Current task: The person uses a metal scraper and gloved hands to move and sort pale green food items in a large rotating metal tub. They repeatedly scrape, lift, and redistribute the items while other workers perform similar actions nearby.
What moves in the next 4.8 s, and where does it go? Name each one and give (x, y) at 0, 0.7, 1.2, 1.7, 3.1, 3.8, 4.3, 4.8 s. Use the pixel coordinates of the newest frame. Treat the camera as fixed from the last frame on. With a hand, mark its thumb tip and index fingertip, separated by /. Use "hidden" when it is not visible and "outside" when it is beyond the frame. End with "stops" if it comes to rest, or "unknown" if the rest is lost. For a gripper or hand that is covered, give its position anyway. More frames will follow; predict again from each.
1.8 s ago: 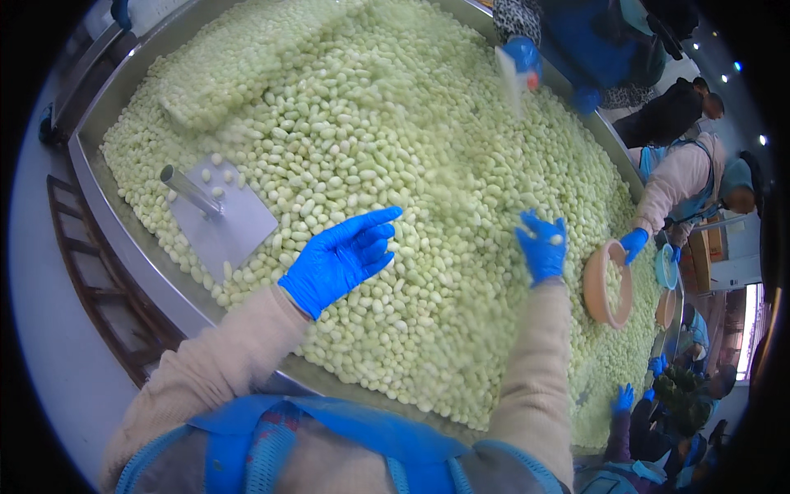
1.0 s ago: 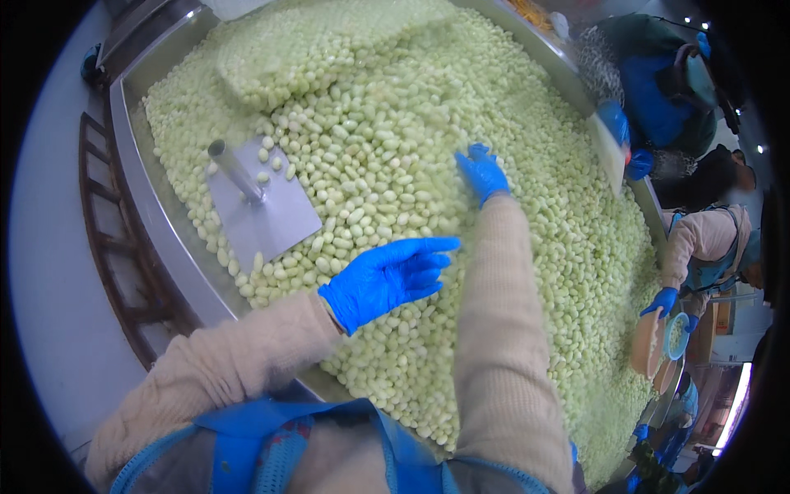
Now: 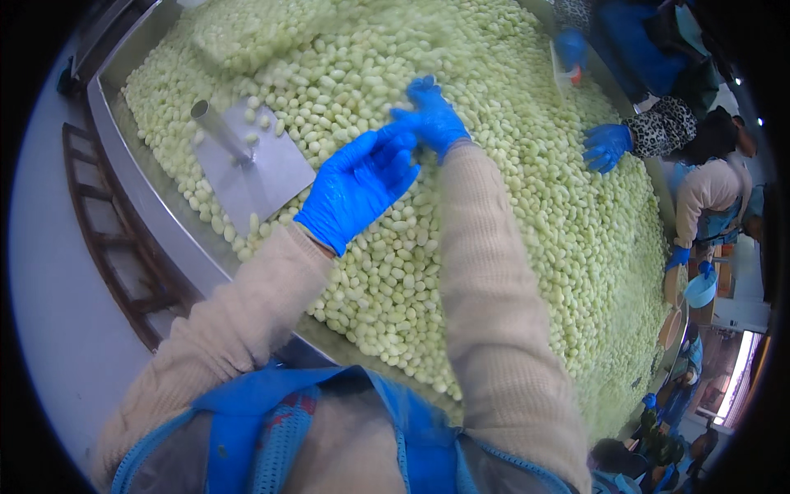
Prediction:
metal scraper with tube handle: (251, 164) (251, 164) (251, 164) (253, 165) (431, 189) (475, 259) (463, 81) (404, 79)
left hand: (368, 135)/(403, 123) (358, 131)/(394, 112) (323, 115)/(360, 94) (241, 116)/(216, 78) (500, 195)/(502, 196) (510, 271)/(517, 270) (525, 19)/(526, 26) (442, 60)/(451, 56)
right hand: (395, 116)/(407, 92) (508, 252)/(514, 219) (483, 218)/(491, 183) (466, 382)/(469, 361) (455, 402)/(462, 383) (448, 405)/(455, 385) (454, 404)/(459, 383) (460, 405)/(462, 386)

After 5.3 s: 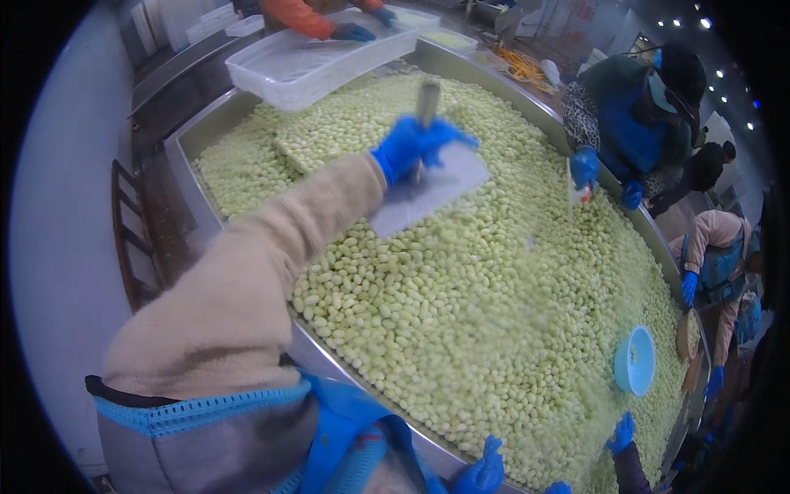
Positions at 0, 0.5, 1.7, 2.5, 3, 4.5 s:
metal scraper with tube handle: (422, 185) (339, 178) (327, 175) (346, 162) (367, 147) (374, 160)
left hand: (456, 133)/(462, 134) (354, 140)/(364, 141) (353, 157)/(358, 159) (378, 188)/(389, 189) (413, 160)/(420, 161) (401, 115)/(408, 114)

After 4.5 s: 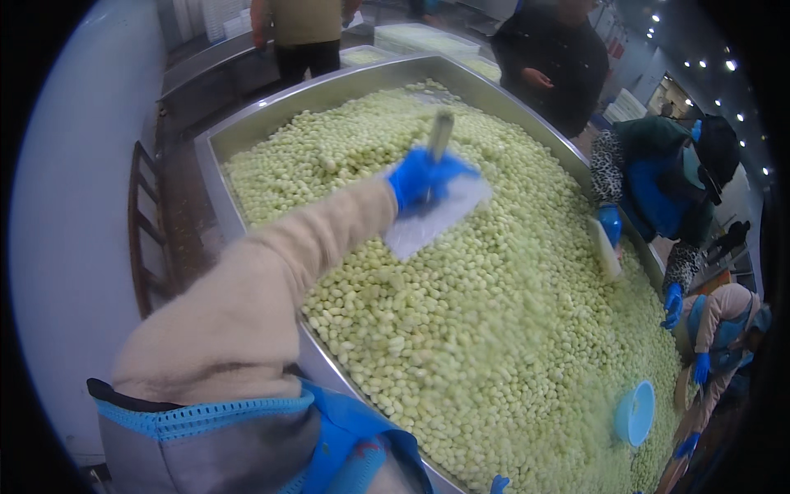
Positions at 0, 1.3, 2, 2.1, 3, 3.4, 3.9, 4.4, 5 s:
metal scraper with tube handle: (432, 210) (388, 168) (363, 225) (364, 227) (433, 201) (446, 186) (459, 169) (469, 134) (485, 78)
left hand: (467, 168)/(472, 166) (399, 141)/(402, 146) (387, 200)/(392, 201) (393, 205)/(397, 207) (461, 180)/(465, 184) (488, 9)/(496, 13) (481, 144)/(483, 148) (458, 31)/(463, 33) (519, 35)/(526, 41)
right hand: outside/(498, 489) outside outside outside outside outside outside outside outside

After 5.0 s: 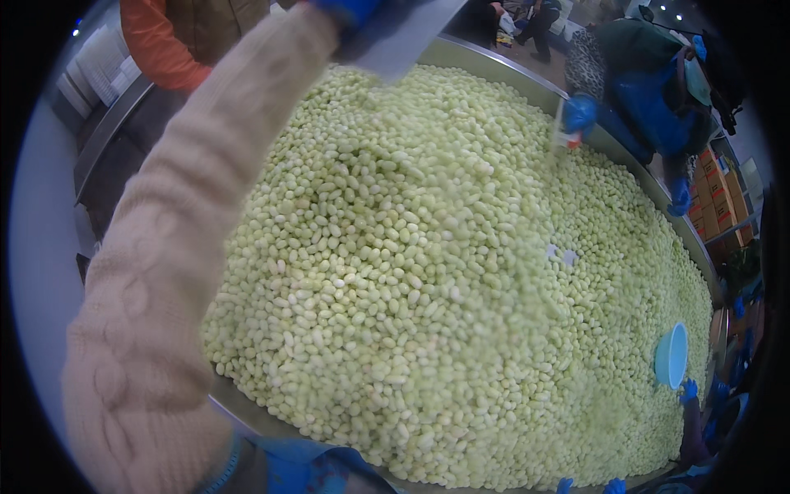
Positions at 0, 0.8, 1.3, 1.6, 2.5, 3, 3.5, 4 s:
metal scraper with tube handle: (397, 31) (304, 221) (277, 152) (331, 69) (341, 234) (442, 410) (577, 482) (523, 471)
left hand: outside (364, 150)/(375, 151) (297, 115)/(294, 125) (341, 6)/(351, 11) (388, 198)/(395, 197) (453, 331)/(460, 325) (587, 403)/(590, 390) (523, 389)/(535, 378)
right hand: outside/(566, 487) (565, 488)/(572, 481) outside/(570, 490) outside (570, 475)/(573, 468) (556, 484)/(562, 471) (524, 480)/(524, 469) (523, 493)/(523, 482)

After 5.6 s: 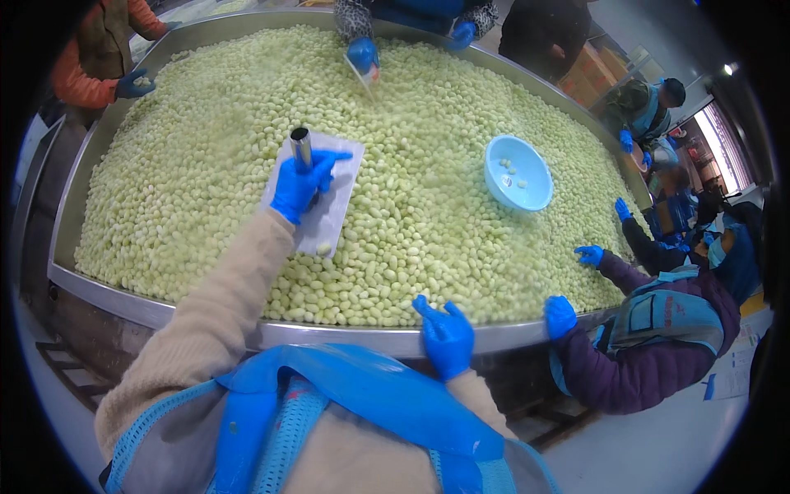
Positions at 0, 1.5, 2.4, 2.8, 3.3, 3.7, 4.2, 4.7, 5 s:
metal scraper with tube handle: (314, 194) (261, 228) stops
left hand: (332, 159)/(340, 157) (145, 133)/(154, 98) (194, 243)/(190, 231) (171, 233)/(194, 203) (290, 315)/(298, 291) (288, 311)/(298, 292) (265, 305)/(269, 289) (260, 301)/(261, 284) (259, 298)/(262, 281)
right hand: (426, 320)/(418, 303) (404, 281)/(387, 257) (502, 273)/(493, 256) (332, 177)/(317, 153) (326, 199)/(324, 195) (482, 154)/(482, 137) (510, 145)/(511, 129) (510, 236)/(499, 224) (497, 248)/(494, 240)

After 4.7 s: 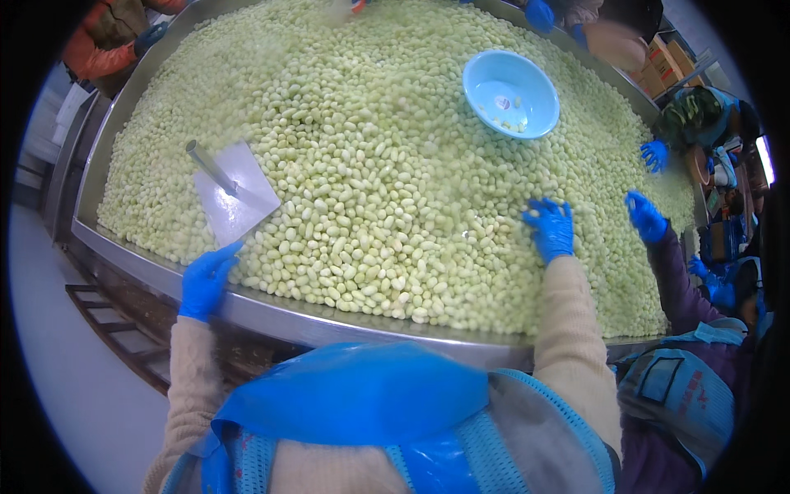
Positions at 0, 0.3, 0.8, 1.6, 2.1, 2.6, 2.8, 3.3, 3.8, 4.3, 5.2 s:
right hand: (537, 229)/(526, 212) (514, 242)/(514, 231) (477, 242)/(477, 233) (494, 221)/(495, 208) (484, 250)/(489, 250) (540, 145)/(553, 119) (468, 171)/(469, 141) (410, 264)/(404, 255) (490, 231)/(485, 213) (430, 216)/(422, 195) (315, 242)/(304, 208)

